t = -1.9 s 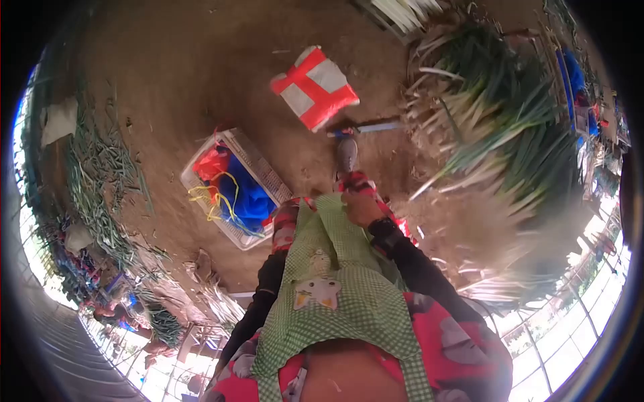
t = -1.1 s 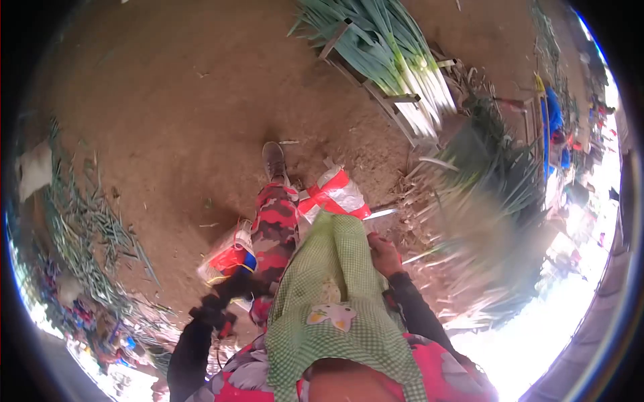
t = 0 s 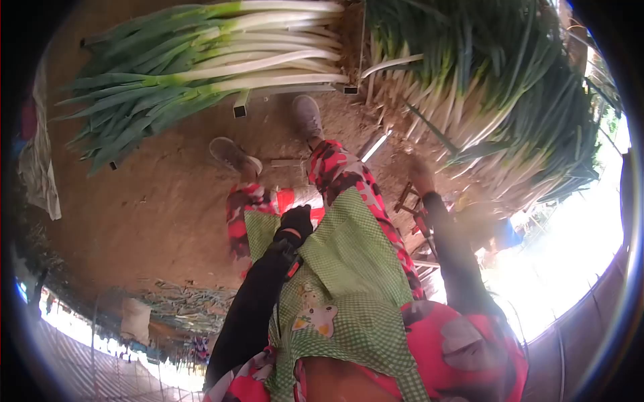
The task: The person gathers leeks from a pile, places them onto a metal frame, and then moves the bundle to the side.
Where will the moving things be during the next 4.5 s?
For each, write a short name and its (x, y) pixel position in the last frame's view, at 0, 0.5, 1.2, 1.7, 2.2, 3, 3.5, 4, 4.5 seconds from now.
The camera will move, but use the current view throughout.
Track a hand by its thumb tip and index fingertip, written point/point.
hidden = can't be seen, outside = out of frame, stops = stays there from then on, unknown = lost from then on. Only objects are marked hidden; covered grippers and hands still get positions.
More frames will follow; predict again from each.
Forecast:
long leek: hidden hidden hidden hidden hidden (437, 186) (381, 248) (259, 207) (252, 105)
left hand: (306, 221)/(308, 211) (302, 207)/(300, 198) (301, 172)/(299, 163) (311, 187)/(307, 177) (306, 232)/(297, 221) (318, 218)/(316, 210) (374, 259)/(394, 269) (178, 221)/(180, 212) (228, 115)/(215, 96)
right hand: (407, 168)/(408, 166) (360, 203)/(361, 202) (348, 124)/(350, 120) (347, 109)/(350, 102) (359, 110)/(361, 103) (443, 181)/(447, 173) (384, 239)/(385, 230) (391, 173)/(391, 165) (368, 94)/(364, 87)

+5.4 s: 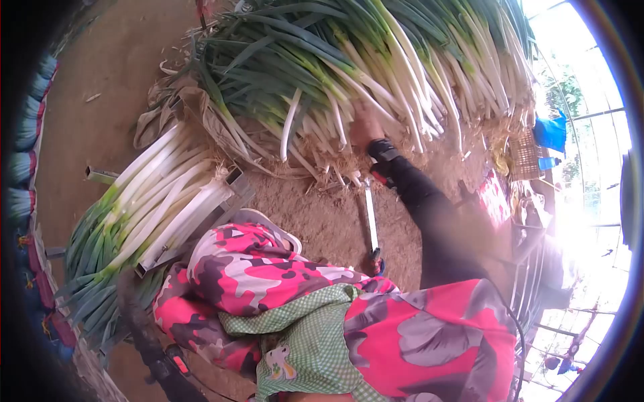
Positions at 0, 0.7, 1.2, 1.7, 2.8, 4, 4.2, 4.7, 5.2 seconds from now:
small bunch of leeks: (387, 42) (387, 42) (382, 75) (397, 237) (119, 285) hidden hidden hidden hidden
long leek: hidden hidden hidden hidden hidden hidden hidden (289, 137) (77, 265)
left hand: (128, 278)/(129, 266) (129, 270)/(133, 258) (126, 270)/(127, 258) (357, 216)/(377, 201) (119, 318)/(115, 311) (149, 267)/(139, 261) (151, 275)/(134, 262) (146, 275)/(131, 266) (145, 280)/(130, 266)
right hand: (350, 125)/(352, 100) (397, 125)/(409, 105) (380, 157)/(390, 140) (413, 302)/(399, 258) (204, 218)/(175, 210) (297, 185)/(288, 176) (287, 182)/(281, 173) (327, 175)/(324, 160) (153, 219)/(127, 217)

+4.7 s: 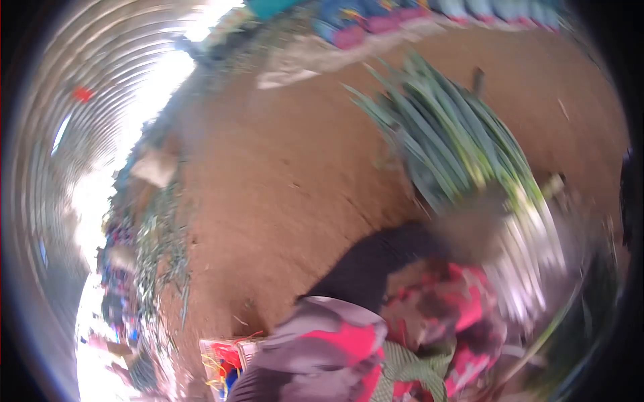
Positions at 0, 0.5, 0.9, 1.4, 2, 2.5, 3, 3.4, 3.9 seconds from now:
long leek: (543, 337) (530, 159) (520, 215) hidden hidden hidden hidden hidden hidden
thin leek: hidden hidden hidden (501, 395) outside (567, 292) (546, 290) (548, 287) (568, 304)
left hand: (495, 216)/(504, 201) (505, 224)/(514, 211) (516, 210)/(527, 197) (511, 198)/(522, 188) (509, 198)/(521, 188) (511, 201)/(524, 190) (511, 204)/(524, 186) (516, 207)/(524, 188) (512, 202)/(520, 186)
right hand: (511, 367)/(520, 363) (555, 261)/(560, 236) (527, 253)/(532, 235) (498, 386)/(511, 377) outside (551, 303)/(555, 307) (524, 301)/(525, 307) (524, 304)/(526, 306) (548, 331)/(546, 329)

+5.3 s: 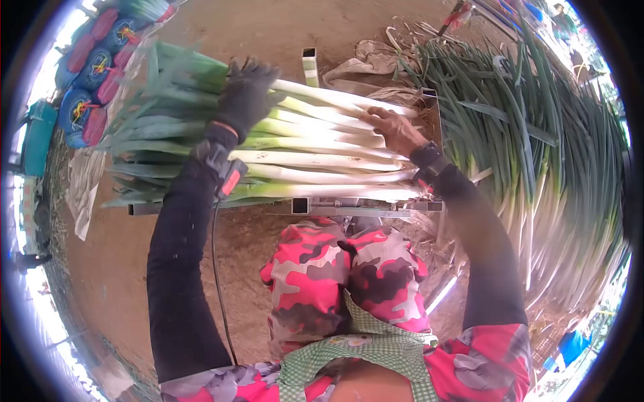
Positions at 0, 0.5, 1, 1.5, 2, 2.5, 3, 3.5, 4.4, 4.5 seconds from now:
long leek: hidden hidden hidden (529, 214) (531, 220) (539, 140) (288, 91) (360, 105) hidden hidden
thin leek: hidden hidden hidden hidden hidden hidden hidden hidden (478, 166) (460, 151)
left hand: (280, 95)/(274, 76) (275, 104)/(270, 92) (260, 77)/(260, 70) (237, 105)/(244, 94) (262, 109)/(269, 93) (293, 118)/(283, 102) (294, 121)/(286, 103) (249, 95)/(254, 86) (248, 100)/(252, 88) (247, 100)/(251, 88)
right hand: (378, 129)/(361, 115) (395, 127)/(382, 115) (381, 113)/(368, 104) (375, 138)/(372, 124) (519, 245)/(533, 232) (520, 187)/(519, 178) (344, 106)/(332, 93) (365, 121)/(358, 106) (520, 220)/(527, 212) (524, 226)/(534, 219)

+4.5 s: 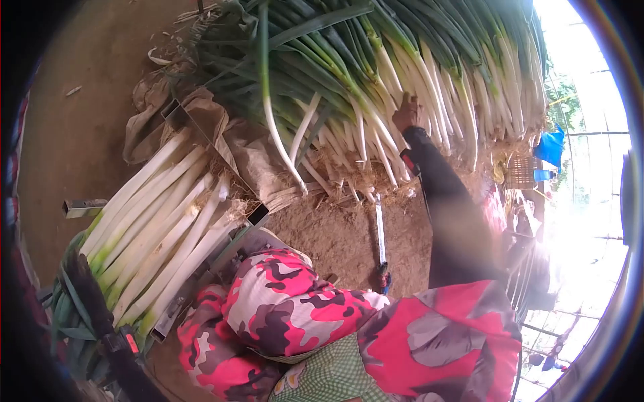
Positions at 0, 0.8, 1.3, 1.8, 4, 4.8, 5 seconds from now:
thick leek: (386, 68) (87, 106) (77, 240) (79, 239) (89, 239) hidden hidden
left hand: (83, 267)/(76, 255) (84, 267)/(72, 265) (86, 264)/(74, 261) (91, 263)/(73, 260) (54, 315)/(46, 307) (114, 262)/(95, 245) (114, 264)/(95, 246)
right hand: (395, 109)/(401, 94) (181, 209)/(170, 151) (117, 200)/(95, 197) (126, 184)/(113, 185) (168, 168)/(150, 164) (336, 138)/(337, 112) (381, 147)/(388, 130)

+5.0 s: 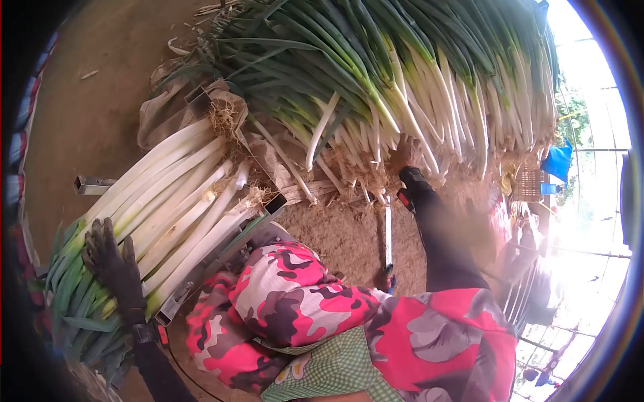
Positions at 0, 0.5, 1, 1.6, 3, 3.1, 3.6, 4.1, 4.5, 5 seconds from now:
long leek: (384, 109) (378, 103) (341, 155) (125, 293) (140, 291) (139, 292) hidden hidden hidden hidden
left hand: (122, 239)/(104, 218) (117, 240)/(100, 221) (116, 292)/(100, 279) (110, 350)/(107, 340) (138, 331)/(124, 323) (137, 324)/(124, 317) (139, 288)/(132, 278) (137, 293)/(130, 280) (143, 293)/(132, 280) (144, 292)/(132, 280)
right hand: (394, 149)/(402, 133) (404, 154)/(414, 140) (374, 257)/(362, 212) (175, 248)/(144, 238) (229, 229)/(211, 230) (216, 213)/(204, 209) (330, 125)/(325, 121) (229, 228)/(212, 199) (290, 182)/(281, 160) (378, 132)/(389, 117)

